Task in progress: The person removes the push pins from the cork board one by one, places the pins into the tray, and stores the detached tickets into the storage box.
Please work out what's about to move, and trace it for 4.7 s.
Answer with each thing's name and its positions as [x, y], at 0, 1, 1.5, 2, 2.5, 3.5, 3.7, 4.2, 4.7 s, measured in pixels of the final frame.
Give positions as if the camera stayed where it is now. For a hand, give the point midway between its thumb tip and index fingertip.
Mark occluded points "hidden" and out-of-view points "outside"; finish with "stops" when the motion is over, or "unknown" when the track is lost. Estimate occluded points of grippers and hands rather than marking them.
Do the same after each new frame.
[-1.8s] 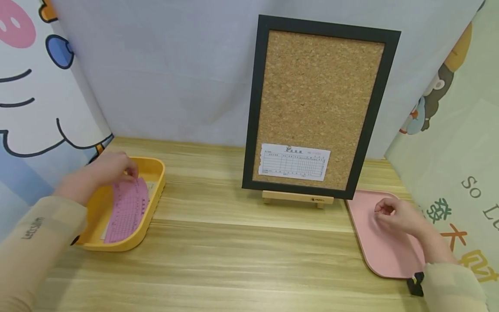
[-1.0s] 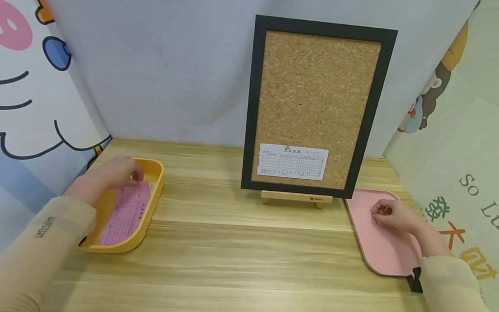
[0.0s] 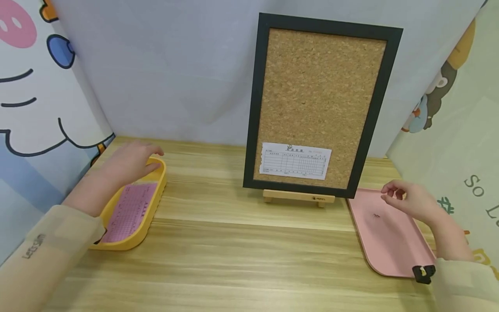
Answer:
white paper ticket: [296, 161] [296, 161] [296, 161] [296, 161] [296, 161] [296, 161] [296, 161] [286, 162] [283, 162]
left hand: [165, 161] [192, 152] [213, 152] [230, 152] [246, 150] [260, 150] [260, 150] [263, 153] [262, 155]
right hand: [372, 194] [367, 166] [351, 156] [329, 156] [307, 155] [287, 149] stops

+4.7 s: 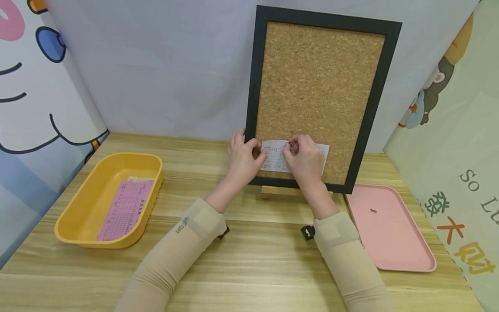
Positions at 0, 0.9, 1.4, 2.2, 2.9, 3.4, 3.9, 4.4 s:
small metal push pin: [289, 143] [288, 143] [289, 143] [289, 144] [290, 147] [295, 147] [307, 143] [326, 141]
left hand: [260, 152] [259, 152] [259, 152] [259, 152] [258, 152] [256, 153] [249, 152] [245, 148]
right hand: [284, 145] [284, 145] [284, 144] [284, 144] [285, 148] [290, 148] [302, 145] [321, 140]

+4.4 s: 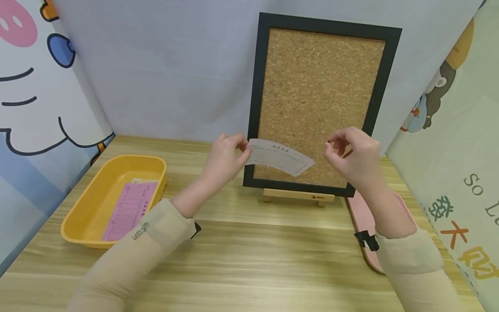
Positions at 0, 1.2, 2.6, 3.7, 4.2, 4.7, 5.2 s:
white paper ticket: [279, 157] [255, 151] [181, 158] [126, 175] [120, 190] [125, 203] [130, 206]
small metal push pin: [327, 144] [372, 144] [404, 166] [393, 186] [389, 194] [384, 204] [379, 208]
left hand: [247, 151] [223, 133] [169, 127] [134, 140] [132, 154] [140, 169] [142, 176]
right hand: [323, 143] [367, 146] [395, 167] [384, 186] [379, 193] [374, 201] [369, 204]

